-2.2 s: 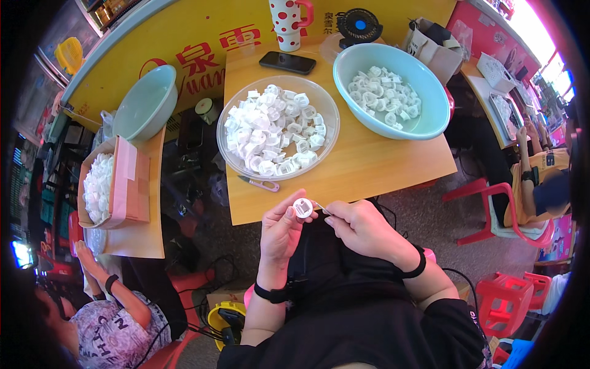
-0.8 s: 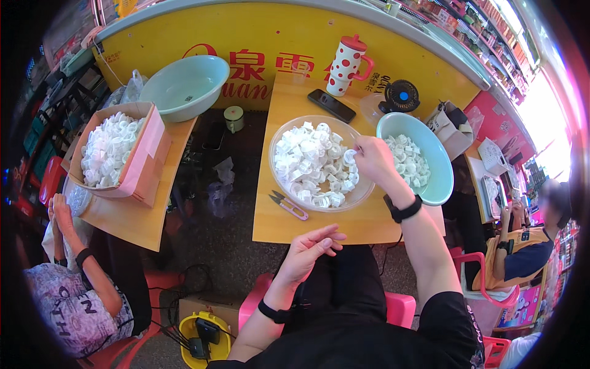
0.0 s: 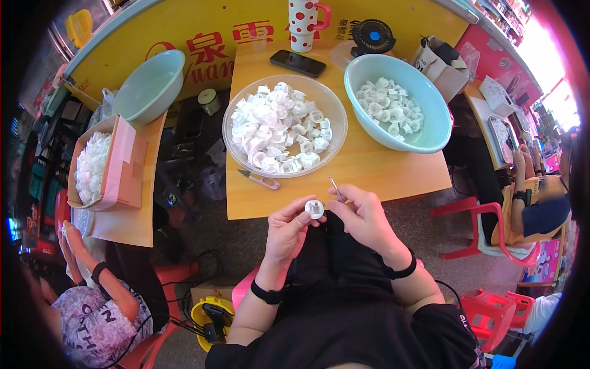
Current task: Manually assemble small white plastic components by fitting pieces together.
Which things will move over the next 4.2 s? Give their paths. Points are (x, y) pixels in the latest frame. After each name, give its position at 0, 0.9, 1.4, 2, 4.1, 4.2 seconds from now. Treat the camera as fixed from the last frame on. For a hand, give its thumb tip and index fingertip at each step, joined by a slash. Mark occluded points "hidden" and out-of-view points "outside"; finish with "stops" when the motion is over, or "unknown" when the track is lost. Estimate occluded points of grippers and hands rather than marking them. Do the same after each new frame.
thin metal tool: (337, 191) (318, 214) (316, 217) (319, 210) (334, 211) (333, 210)
right hand: (327, 207)/(330, 207) (327, 230)/(327, 218) (328, 234)/(329, 229) (331, 221)/(330, 217) (353, 228)/(353, 221) (352, 228)/(352, 221)

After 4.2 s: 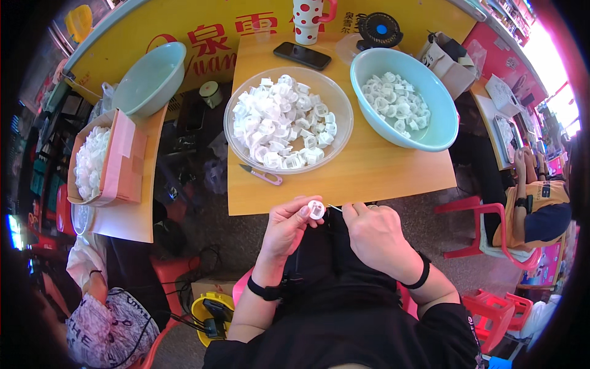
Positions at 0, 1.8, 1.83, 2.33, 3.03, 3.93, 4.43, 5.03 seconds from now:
thin metal tool: (337, 208) (400, 98) (402, 90) (385, 131) (359, 186) (325, 210) (321, 211) (322, 216)
small white plastic component: (316, 209) (383, 112) (385, 103) hidden hidden hidden hidden hidden
small white plastic component: hidden hidden hidden hidden (328, 210) (315, 204) stops
left hand: (309, 208)/(318, 199) (306, 210)/(313, 186) (306, 210)/(314, 187) (313, 208)/(321, 190) (317, 214)/(329, 195) (308, 208)/(314, 193) stops
right hand: (356, 227)/(356, 220) (374, 135)/(381, 119) (383, 113)/(390, 98) (319, 136)/(316, 135) (335, 204)/(337, 210) (332, 218)/(334, 216) (330, 225)/(329, 216) (339, 233)/(338, 226)

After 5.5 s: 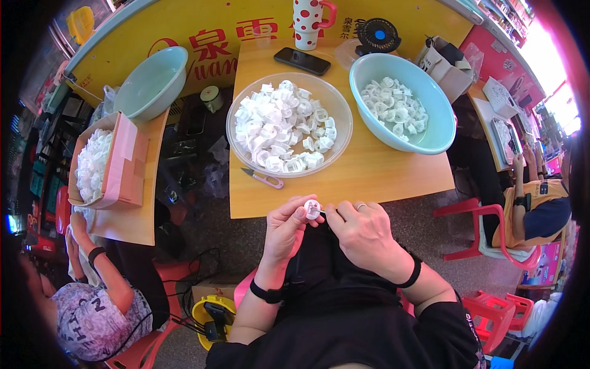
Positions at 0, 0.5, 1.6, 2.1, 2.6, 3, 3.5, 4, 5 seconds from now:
right hand: (341, 225)/(339, 215) (343, 221)/(346, 216) (335, 218)/(335, 215) (341, 224)/(338, 213) (336, 224)/(332, 223) (331, 221)/(331, 224) (328, 222)/(324, 227) (327, 219)/(324, 229) (328, 226)/(331, 213)

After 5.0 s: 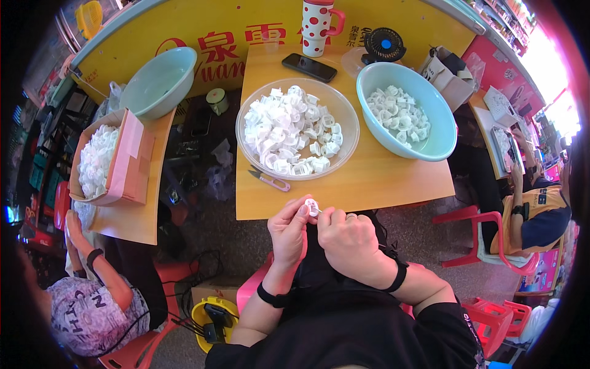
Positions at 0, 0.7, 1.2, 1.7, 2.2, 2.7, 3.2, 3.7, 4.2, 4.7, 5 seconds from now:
thin metal tool: (320, 211) (318, 215) (320, 219) (324, 213) (321, 217) (341, 225) (361, 233) (382, 242) (362, 283) (352, 284) (351, 286)
small white plastic component: (312, 207) (306, 207) (308, 209) (308, 209) (318, 218) hidden hidden hidden hidden hidden hidden
small white plastic component: hidden hidden hidden hidden hidden hidden hidden (360, 266) (342, 278) stops
left hand: (305, 208)/(310, 197) (297, 206)/(306, 195) (299, 212)/(307, 197) (302, 213)/(307, 196) (309, 211)/(315, 189) (312, 208)/(319, 190) (317, 208)/(326, 193) (355, 254)/(368, 236) (330, 275)/(347, 262) (336, 280)/(348, 262) (335, 280)/(346, 261)
right hand: (333, 229)/(336, 217) (332, 227)/(332, 224) (337, 234)/(336, 228) (337, 227)/(337, 219) (322, 222)/(319, 205) (331, 135)/(318, 129) (334, 142)/(334, 139) (371, 266)/(372, 267) (364, 297)/(369, 284) (357, 292)/(357, 286) (355, 294)/(355, 289)

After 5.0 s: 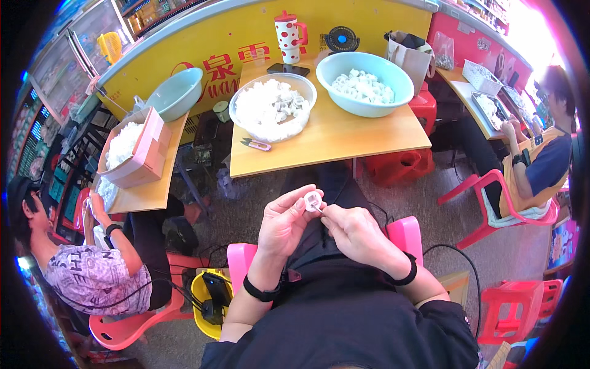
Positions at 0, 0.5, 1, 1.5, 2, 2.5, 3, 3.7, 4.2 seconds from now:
left hand: (300, 200)/(311, 184) (297, 195)/(313, 191) (296, 194)/(316, 199) (297, 195)/(318, 198) (295, 194)/(315, 199) (297, 193)/(314, 191) (295, 197)/(309, 185) stops
right hand: (326, 221)/(325, 216) (332, 216)/(329, 210) (328, 221)/(326, 218) (328, 221)/(326, 217) (327, 225)/(326, 203) (336, 230)/(338, 225) (332, 227)/(332, 221) (331, 223)/(330, 218) (329, 219)/(327, 214)

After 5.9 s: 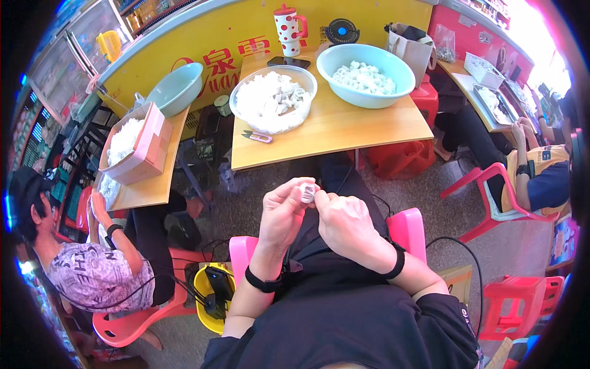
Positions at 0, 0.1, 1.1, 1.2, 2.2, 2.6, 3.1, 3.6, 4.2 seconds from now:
right hand: (324, 209)/(324, 204) (325, 208)/(326, 203) (337, 216)/(338, 208) (336, 215)/(337, 207) (332, 215)/(333, 207) stops

